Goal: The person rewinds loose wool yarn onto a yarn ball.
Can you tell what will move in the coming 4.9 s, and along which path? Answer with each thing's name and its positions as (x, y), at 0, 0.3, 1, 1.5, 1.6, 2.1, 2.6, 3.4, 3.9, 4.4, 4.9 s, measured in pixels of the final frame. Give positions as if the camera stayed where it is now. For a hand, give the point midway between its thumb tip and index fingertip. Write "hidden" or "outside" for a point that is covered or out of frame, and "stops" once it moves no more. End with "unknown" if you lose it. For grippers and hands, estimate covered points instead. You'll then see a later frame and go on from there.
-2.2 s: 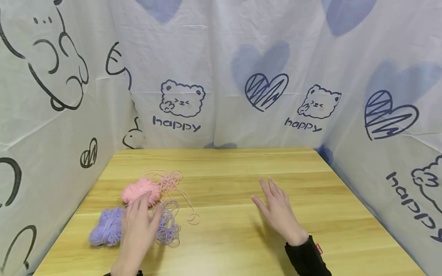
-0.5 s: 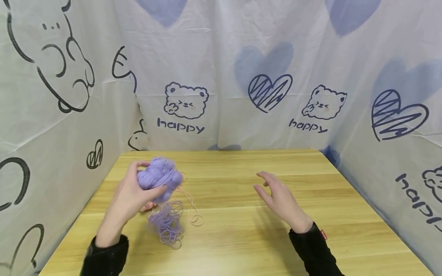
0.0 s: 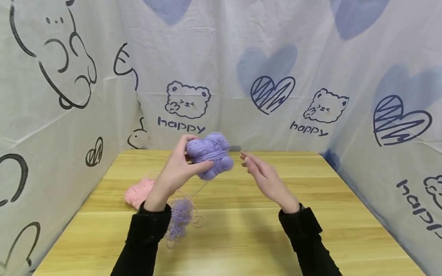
purple yarn ball with loose tail: (210, 156) (222, 153) (232, 170) (231, 171) (232, 172) (225, 161) (208, 146) (214, 154) (218, 161) (220, 171) (221, 176)
left hand: (204, 152) (216, 151) (230, 164) (227, 165) (229, 166) (218, 160) (200, 146) (211, 154) (216, 162) (219, 171) (218, 176)
right hand: (242, 157) (236, 150) (237, 159) (246, 158) (245, 158) (231, 166) (224, 166) (229, 170) (234, 168) stops

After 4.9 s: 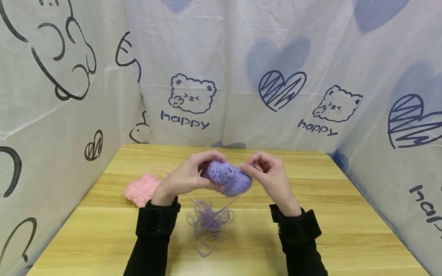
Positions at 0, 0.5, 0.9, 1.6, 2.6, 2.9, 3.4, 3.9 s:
purple yarn ball with loose tail: (227, 178) (228, 180) (227, 175) (217, 152) (216, 151) (221, 155) (227, 166) (230, 175)
left hand: (223, 177) (220, 178) (217, 173) (207, 149) (211, 151) (217, 157) (225, 169) (228, 178)
right hand: (243, 168) (244, 167) (238, 169) (230, 172) (227, 173) (231, 171) (242, 166) (244, 164)

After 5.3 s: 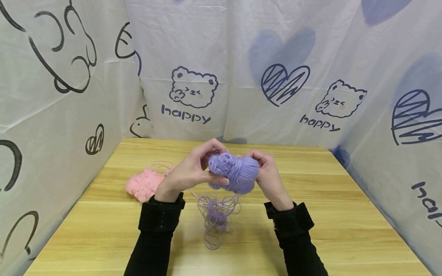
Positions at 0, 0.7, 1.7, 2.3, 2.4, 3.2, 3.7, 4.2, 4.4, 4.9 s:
purple yarn ball with loose tail: (233, 172) (228, 163) (222, 145) (228, 155) (229, 159) (236, 182) (234, 178) (229, 160) (224, 151) (222, 145)
left hand: (226, 171) (220, 161) (214, 145) (224, 156) (225, 159) (231, 181) (225, 174) (219, 157) (214, 149) (213, 145)
right hand: (239, 164) (237, 168) (228, 170) (239, 168) (242, 167) (247, 166) (244, 168) (240, 172) (236, 172) (230, 173)

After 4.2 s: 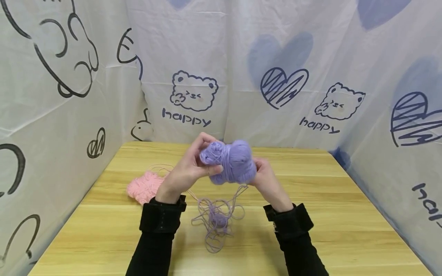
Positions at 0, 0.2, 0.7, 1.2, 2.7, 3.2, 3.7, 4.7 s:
purple yarn ball with loose tail: (229, 162) (224, 153) (222, 147) (226, 154) (239, 182) (236, 175) (230, 154) (229, 154)
left hand: (218, 159) (214, 151) (213, 147) (222, 155) (232, 181) (226, 170) (219, 152) (225, 157)
right hand: (240, 174) (236, 174) (230, 175) (240, 169) (247, 168) (243, 173) (242, 174) (244, 168)

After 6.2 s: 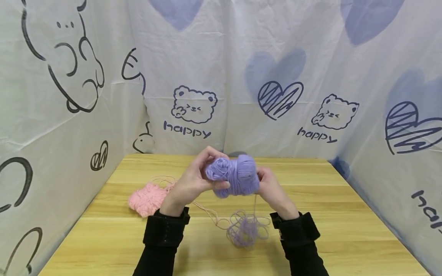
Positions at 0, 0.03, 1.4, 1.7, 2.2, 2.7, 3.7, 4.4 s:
purple yarn ball with loose tail: (233, 176) (233, 175) (228, 168) (231, 175) (236, 189) (234, 187) (225, 162) (235, 185)
left hand: (224, 174) (224, 174) (224, 172) (228, 180) (231, 190) (226, 184) (219, 163) (232, 187)
right hand: (243, 184) (244, 184) (242, 178) (246, 174) (246, 176) (240, 180) (235, 184) (249, 177)

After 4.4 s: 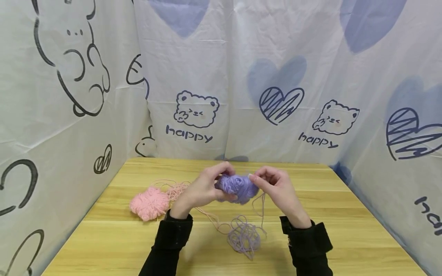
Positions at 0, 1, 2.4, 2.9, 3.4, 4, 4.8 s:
purple yarn ball with loose tail: (237, 188) (237, 178) (233, 175) (243, 197) (244, 190) (239, 177) (223, 160)
left hand: (234, 189) (226, 177) (230, 175) (238, 194) (234, 187) (229, 175) (216, 164)
right hand: (250, 180) (246, 185) (247, 185) (249, 181) (250, 182) (268, 174) (251, 182)

